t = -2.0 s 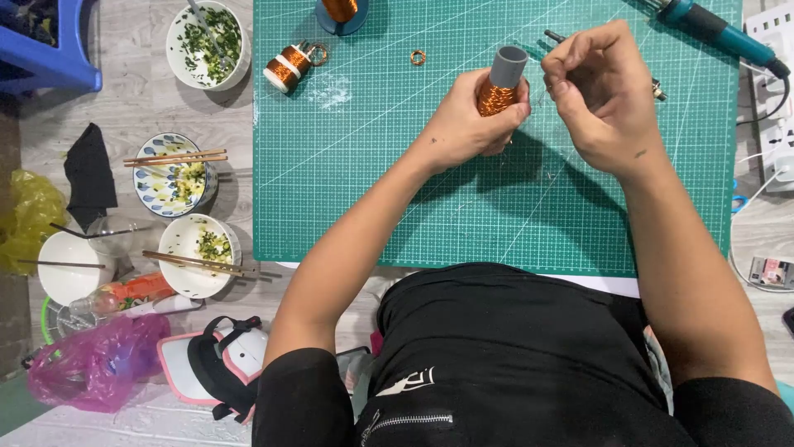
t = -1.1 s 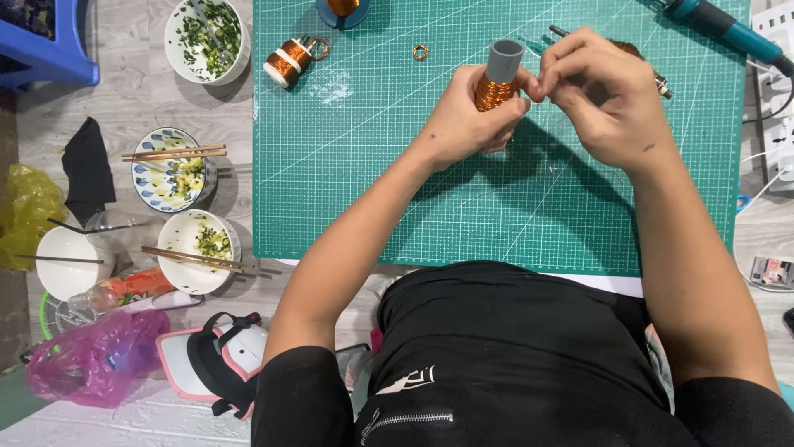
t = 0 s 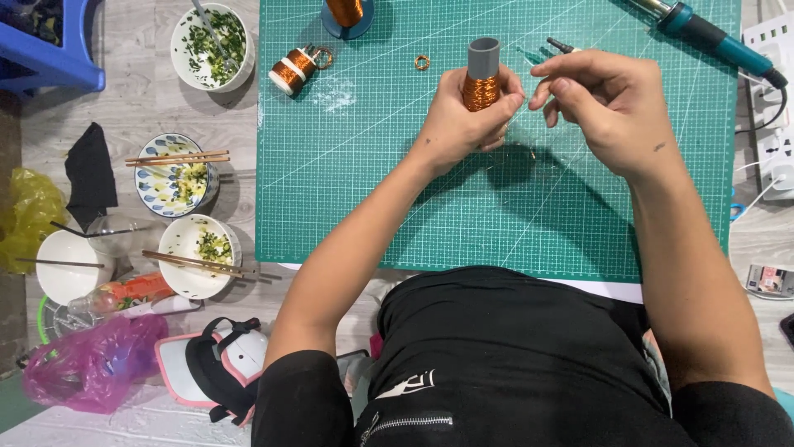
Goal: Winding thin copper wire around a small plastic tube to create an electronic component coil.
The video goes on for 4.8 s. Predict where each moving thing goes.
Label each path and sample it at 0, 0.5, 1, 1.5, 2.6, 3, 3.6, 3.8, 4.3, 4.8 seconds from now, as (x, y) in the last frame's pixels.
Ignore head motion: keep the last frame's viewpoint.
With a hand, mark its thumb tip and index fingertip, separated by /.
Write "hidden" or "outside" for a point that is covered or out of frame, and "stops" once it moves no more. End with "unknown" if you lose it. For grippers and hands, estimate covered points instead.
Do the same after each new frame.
gray plastic tube wound with copper wire: (481, 91) (484, 91) (487, 101) (493, 104) (479, 97) (487, 103) (486, 93) (484, 90) (494, 100) (466, 75)
left hand: (522, 96)/(519, 102) (527, 98)/(522, 107) (531, 105)/(528, 101) (539, 110)/(530, 112) (522, 84)/(524, 87) (533, 94)/(530, 98) (527, 86)/(531, 95) (527, 81)/(528, 91) (538, 100)/(534, 103) (510, 63)/(500, 85)
right hand: (552, 79)/(535, 77) (535, 92)/(549, 77) (526, 103)/(532, 82) (536, 108)/(532, 83) (528, 100)/(528, 94) (525, 101)/(523, 106) (540, 97)/(537, 106) (534, 89)/(536, 105) (534, 99)/(537, 97) (579, 71)/(586, 79)

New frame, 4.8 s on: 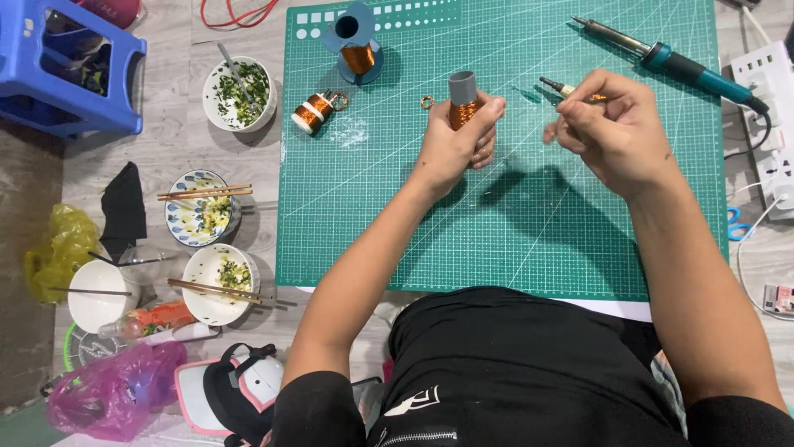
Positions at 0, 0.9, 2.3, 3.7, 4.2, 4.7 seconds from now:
gray plastic tube wound with copper wire: (464, 113) (442, 101) (474, 120) (447, 113) (435, 102) (444, 110)
left hand: (502, 101)/(494, 120) (480, 91)/(464, 112) (509, 110)/(499, 127) (488, 110)/(474, 123) (471, 97)/(456, 110) (481, 109)/(466, 110)
right hand: (564, 107)/(570, 113) (590, 87)/(573, 70) (697, 81)/(693, 45) (667, 120)/(665, 95) (609, 160)/(611, 120) (663, 115)/(654, 137)

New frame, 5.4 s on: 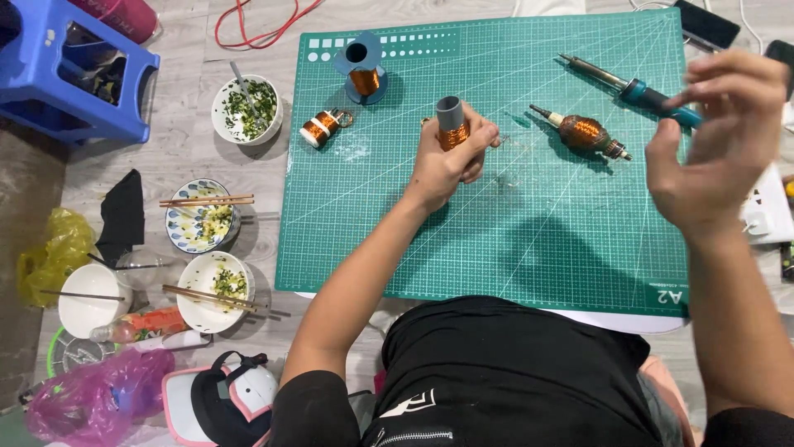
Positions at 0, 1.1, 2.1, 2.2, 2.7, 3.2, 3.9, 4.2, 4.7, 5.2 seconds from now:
gray plastic tube wound with copper wire: (454, 133) (443, 132) (450, 139) (443, 135) (430, 121) (451, 134) (462, 148) (463, 149) (464, 148) (469, 149)
left hand: (495, 129)/(481, 142) (484, 123)/(469, 134) (493, 130)/(478, 139) (484, 125)/(467, 135) (464, 110)/(451, 121) (492, 137)/(474, 141) (512, 149)/(490, 151) (510, 144)/(486, 155) (509, 144)/(487, 154) (519, 143)/(491, 157)
right hand: (676, 114)/(705, 86) (542, 119)/(563, 134) (536, 153)/(528, 135) (519, 174)/(518, 134) (560, 140)/(555, 145) (610, 104)/(597, 109) (518, 155)/(533, 146) (529, 143)/(532, 145) (528, 144)/(533, 148) (536, 144)/(531, 152)

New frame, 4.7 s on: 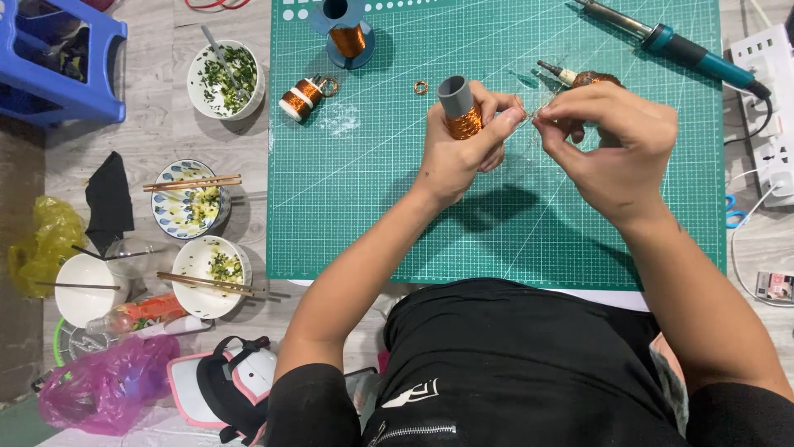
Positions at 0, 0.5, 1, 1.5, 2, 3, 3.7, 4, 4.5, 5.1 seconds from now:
gray plastic tube wound with copper wire: (463, 119) (469, 120) (487, 135) (480, 131) (478, 125) (468, 114) (363, 73) (284, 67) (223, 111) (458, 111)
left hand: (515, 113)/(490, 126) (527, 111)/(495, 129) (534, 125)/(510, 142) (533, 128)/(506, 144) (532, 124)/(503, 136) (520, 109)/(496, 125) (418, 66)/(392, 81) (342, 55)/(315, 72) (284, 96)/(261, 108) (510, 127)/(484, 132)
right hand: (537, 112)/(544, 116) (547, 111)/(541, 122) (542, 117)/(546, 127) (564, 97)/(561, 104) (570, 97)/(556, 87) (561, 93)/(562, 102) (659, 53)/(657, 61) (668, 44)/(670, 46) (676, 57)/(666, 57) (511, 140)/(504, 99)

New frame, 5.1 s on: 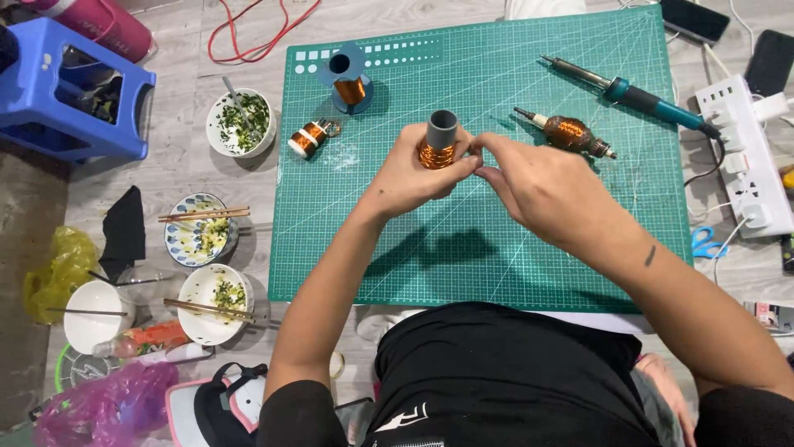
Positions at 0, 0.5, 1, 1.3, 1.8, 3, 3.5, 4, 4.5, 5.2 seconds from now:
gray plastic tube wound with copper wire: (437, 149) (407, 145) (395, 135) (368, 124) (452, 155) (456, 153) (479, 165) (493, 184) (497, 176) (469, 148)
left hand: (480, 162)/(459, 167) (444, 146)/(431, 158) (424, 143)/(417, 149) (393, 133)/(389, 139) (482, 175)/(468, 180) (476, 158)/(479, 147) (490, 164)/(498, 144) (479, 190)/(490, 156) (472, 189)/(476, 151) (476, 140)/(487, 121)
right hand: (484, 173)/(477, 139) (565, 159)/(508, 149) (600, 161)/(559, 160) (609, 147)/(580, 146) (559, 273)/(508, 166) (500, 163)/(494, 154) (516, 148)/(509, 142) (511, 156)/(494, 148) (503, 160)/(484, 157) (507, 160)/(497, 160)

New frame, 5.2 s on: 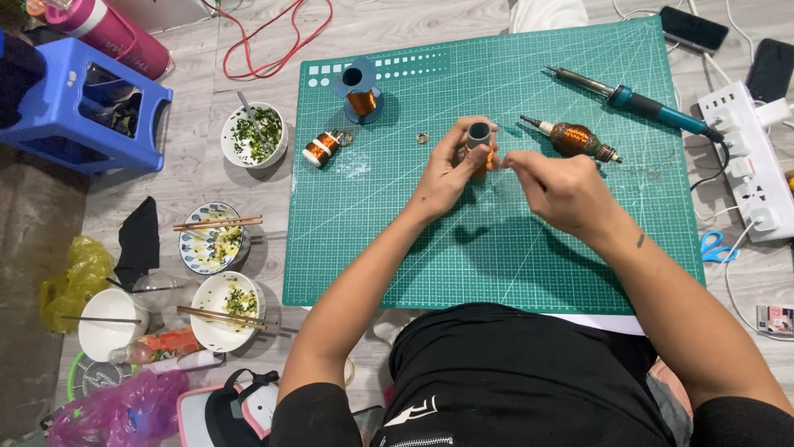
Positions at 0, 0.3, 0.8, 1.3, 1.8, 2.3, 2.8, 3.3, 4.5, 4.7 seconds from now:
gray plastic tube wound with copper wire: (480, 151) (482, 161) (484, 197) (469, 157) (483, 202) (474, 154) (474, 207) (482, 162) (452, 139) (449, 139)
left hand: (488, 144)/(498, 126) (482, 142)/(504, 140) (504, 211)/(497, 183) (489, 177)/(471, 143) (496, 214)/(496, 195) (497, 160)/(488, 155) (491, 224)/(486, 210) (492, 176)/(483, 156) (460, 120)/(473, 130) (456, 118)/(471, 124)
right hand: (517, 163)/(507, 163) (531, 141)/(518, 147) (515, 173)/(514, 176) (507, 185)/(512, 179) (507, 177)/(510, 175) (504, 177)/(506, 176) (501, 189)/(508, 189) (500, 176)/(507, 176) (547, 124)/(528, 127) (554, 122)/(531, 125)

